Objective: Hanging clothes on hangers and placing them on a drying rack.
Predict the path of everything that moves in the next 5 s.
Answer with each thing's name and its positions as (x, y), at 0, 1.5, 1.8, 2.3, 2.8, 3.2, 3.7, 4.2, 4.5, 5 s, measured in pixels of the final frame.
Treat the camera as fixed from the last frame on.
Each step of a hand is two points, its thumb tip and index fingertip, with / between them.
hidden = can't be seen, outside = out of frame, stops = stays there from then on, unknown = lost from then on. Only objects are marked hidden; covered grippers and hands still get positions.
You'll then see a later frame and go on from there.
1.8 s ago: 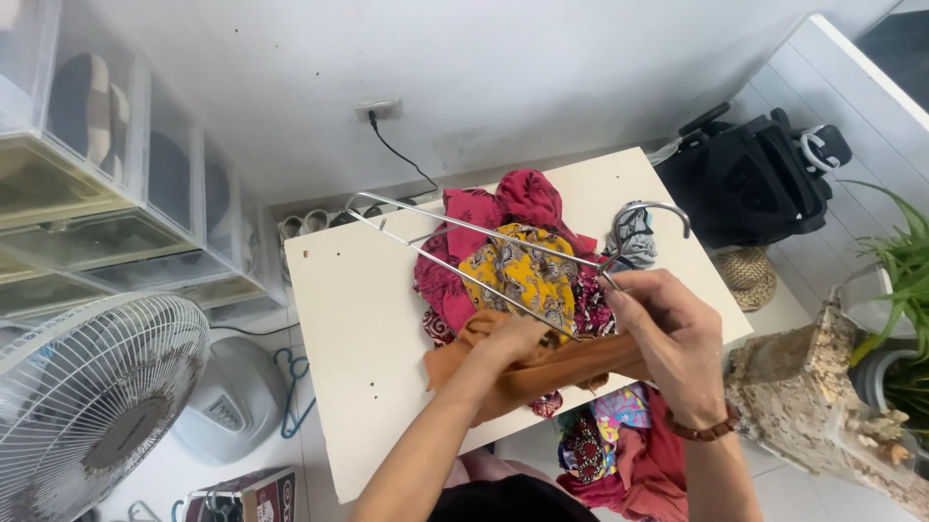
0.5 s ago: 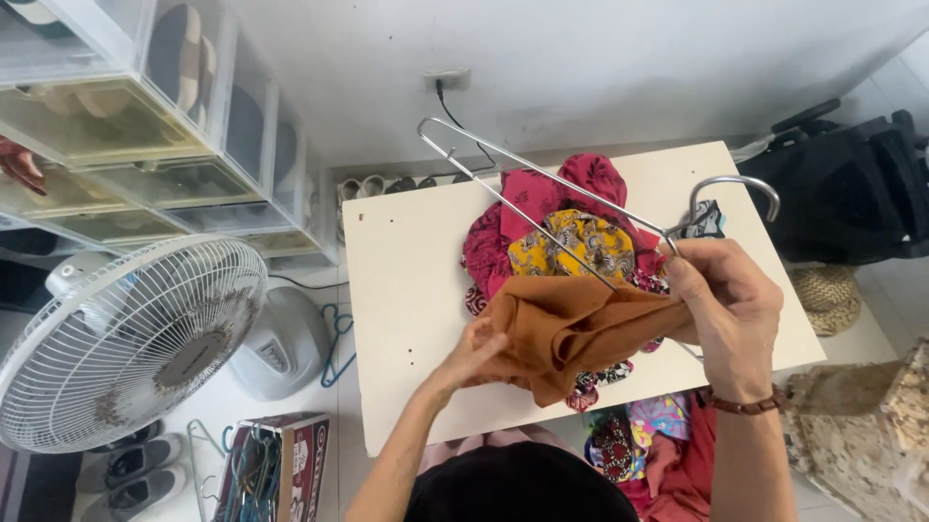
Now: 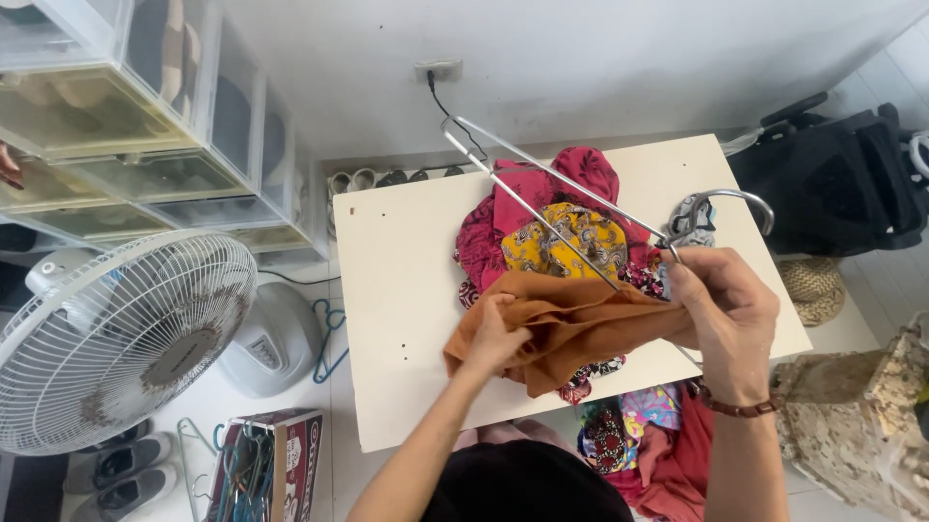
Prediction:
orange sleeveless top: (563, 331) (494, 357) (462, 378) outside outside outside outside outside outside outside
silver metal hanger: (602, 244) (513, 289) (417, 310) outside outside outside outside outside outside hidden
left hand: (532, 329)/(508, 297) (379, 318)/(372, 291) (336, 361)/(329, 355) outside outside outside outside outside outside unknown
right hand: (677, 270)/(673, 256) (592, 276)/(582, 263) (491, 272)/(476, 260) (376, 352)/(336, 315) outside outside outside outside outside outside

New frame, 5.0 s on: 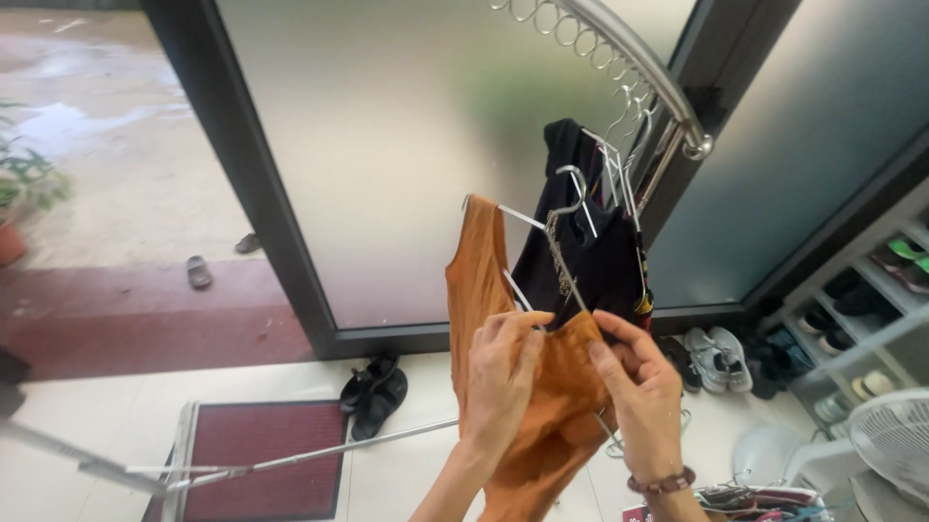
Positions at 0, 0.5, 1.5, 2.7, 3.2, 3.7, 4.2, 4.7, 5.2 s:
orange sleeveless top: (530, 370) (523, 269) (537, 255) hidden hidden hidden hidden hidden hidden
silver metal hanger: (544, 261) (573, 161) (586, 167) hidden hidden hidden hidden hidden hidden
left hand: (541, 333)/(548, 323) (472, 342)/(482, 326) (482, 358)/(492, 345) outside outside outside outside outside outside
right hand: (598, 346)/(599, 318) (605, 227)/(612, 207) (620, 292)/(653, 257) outside outside outside outside outside outside

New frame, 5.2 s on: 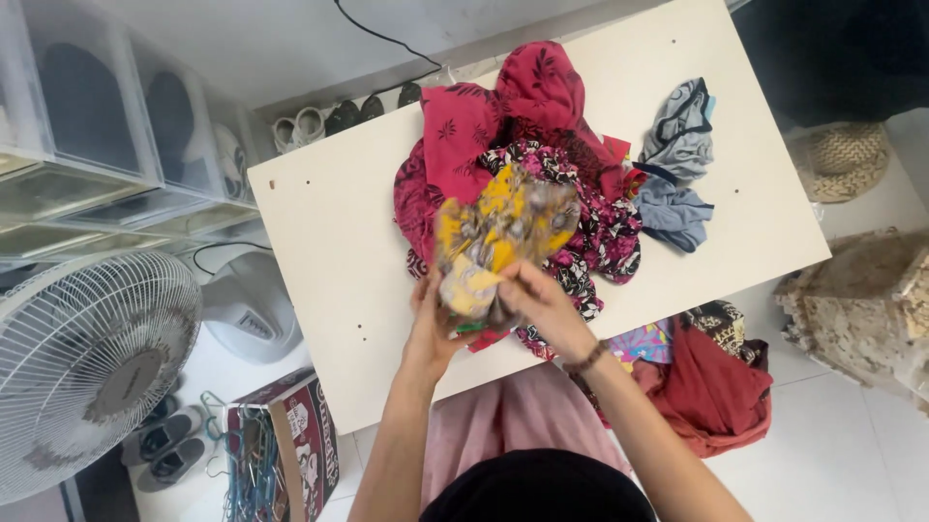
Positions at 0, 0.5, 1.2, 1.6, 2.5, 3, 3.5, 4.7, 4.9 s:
yellow paisley top: (501, 236) (488, 242) (444, 273) (396, 318) (375, 332) (423, 334) (415, 295) (518, 270) (522, 265)
left hand: (437, 281)/(431, 277) (434, 274)/(424, 239) (403, 337)/(405, 323) (284, 358)/(298, 339) (422, 401)/(352, 337) (414, 457)/(410, 416) outside (384, 243)/(371, 232) (359, 235)/(359, 219)
right hand: (504, 283)/(503, 288) (626, 287)/(628, 286) (505, 297)/(503, 263) (485, 246)/(489, 237) (444, 411)/(396, 367) (428, 352)/(420, 338) (515, 368)/(496, 308) (584, 165)/(586, 145) (566, 155)/(567, 123)

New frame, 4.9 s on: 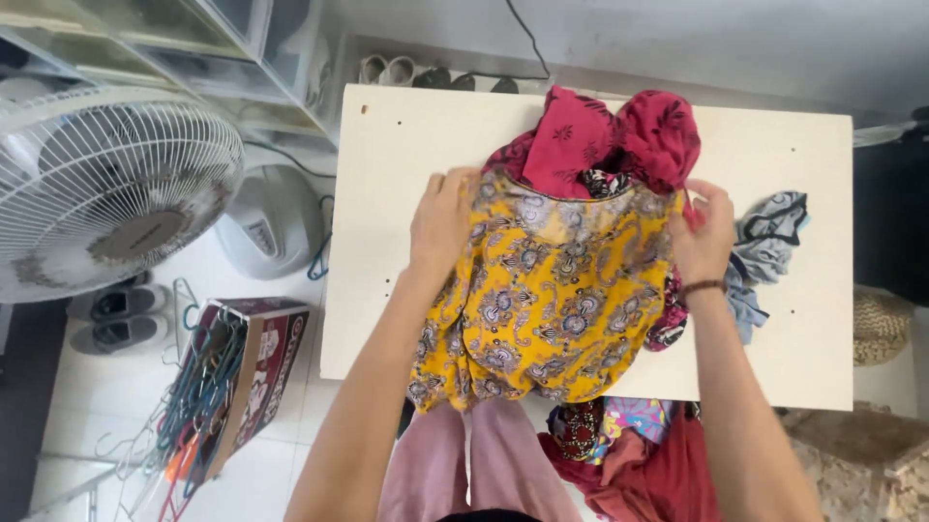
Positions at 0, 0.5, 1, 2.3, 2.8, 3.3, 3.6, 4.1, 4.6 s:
yellow paisley top: (540, 297) (586, 279) stops
blue plastic hanger: hidden hidden (105, 410) (171, 388) (136, 401) (142, 426) (158, 420) (115, 445) (97, 447)
pink plastic hanger: (177, 490) (177, 490) (177, 490) (177, 490) (177, 490) (177, 490) (177, 490) (177, 490) (161, 470)
left hand: (466, 186)/(472, 173) (346, 341)/(350, 325) outside/(107, 514) outside outside/(53, 515) (158, 456)/(167, 444) (182, 451)/(191, 439) (114, 485)/(136, 462) (133, 469)/(130, 459)
right hand: (673, 213)/(691, 185) (382, 352)/(367, 335) (169, 470)/(168, 462) (164, 413)/(177, 381) (113, 448)/(126, 422) (144, 472)/(153, 433) (162, 464)/(174, 421) (82, 468)/(100, 456) (48, 471)/(63, 460)

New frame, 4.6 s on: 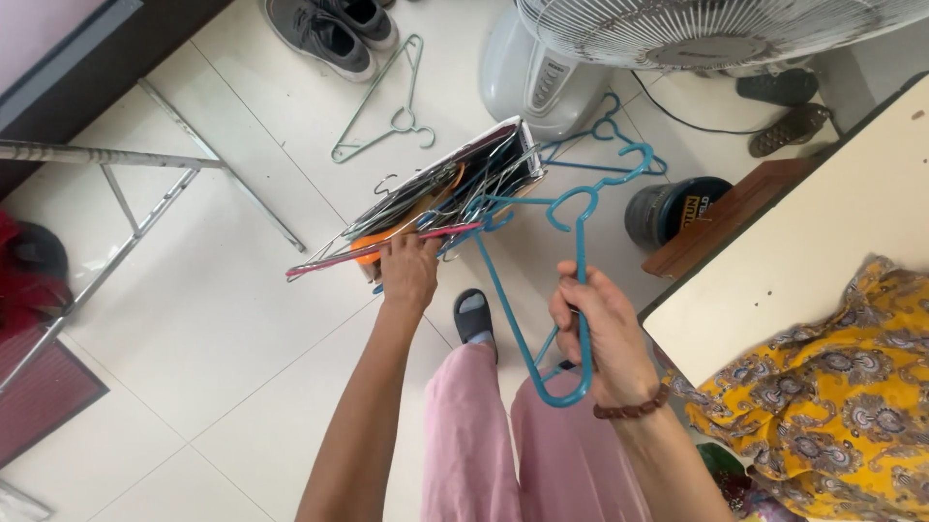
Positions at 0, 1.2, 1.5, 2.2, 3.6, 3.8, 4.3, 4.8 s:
yellow paisley top: (827, 406) (827, 406) (827, 406) (827, 406) (874, 439) (850, 426) (823, 415) (826, 426)
blue plastic hanger: (540, 261) (525, 191) (525, 191) hidden hidden hidden hidden hidden
pink plastic hanger: (389, 249) (333, 313) (443, 308) (909, 482) outside outside outside (890, 344)
left hand: (431, 255)/(434, 244) (400, 219)/(397, 216) (607, 282)/(600, 268) outside outside outside outside outside
right hand: (572, 280)/(560, 269) (516, 228)/(527, 205) (618, 326)/(676, 255) outside outside outside outside outside

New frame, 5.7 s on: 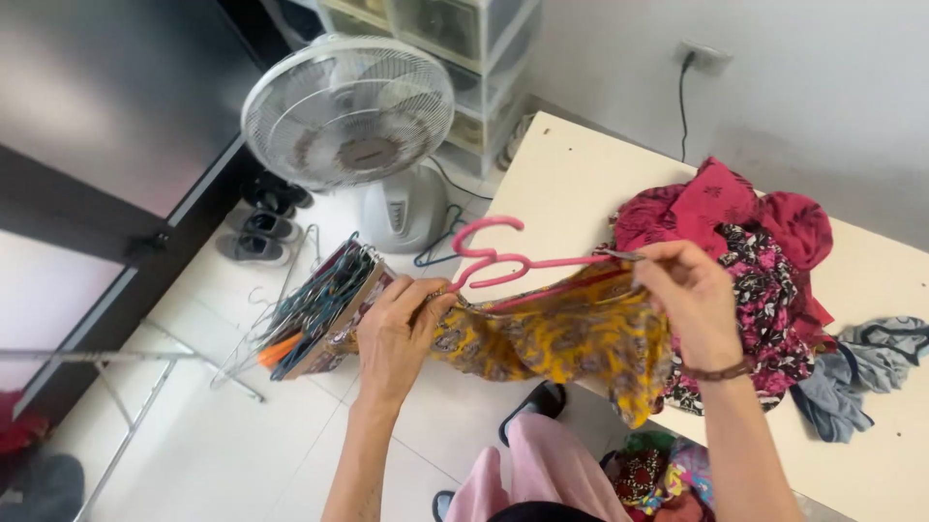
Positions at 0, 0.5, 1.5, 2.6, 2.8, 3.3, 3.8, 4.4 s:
yellow paisley top: (552, 336) (412, 404) (380, 445) outside outside outside outside outside
pink plastic hanger: (493, 278) (362, 331) (413, 314) (208, 480) outside outside outside outside
left hand: (453, 299)/(442, 286) (306, 359)/(304, 338) (236, 423)/(227, 375) outside/(106, 521) outside outside outside outside
right hand: (642, 265)/(641, 258) (564, 293)/(562, 265) (535, 292)/(538, 275) (387, 379)/(378, 359) (357, 379)/(331, 344) outside outside outside

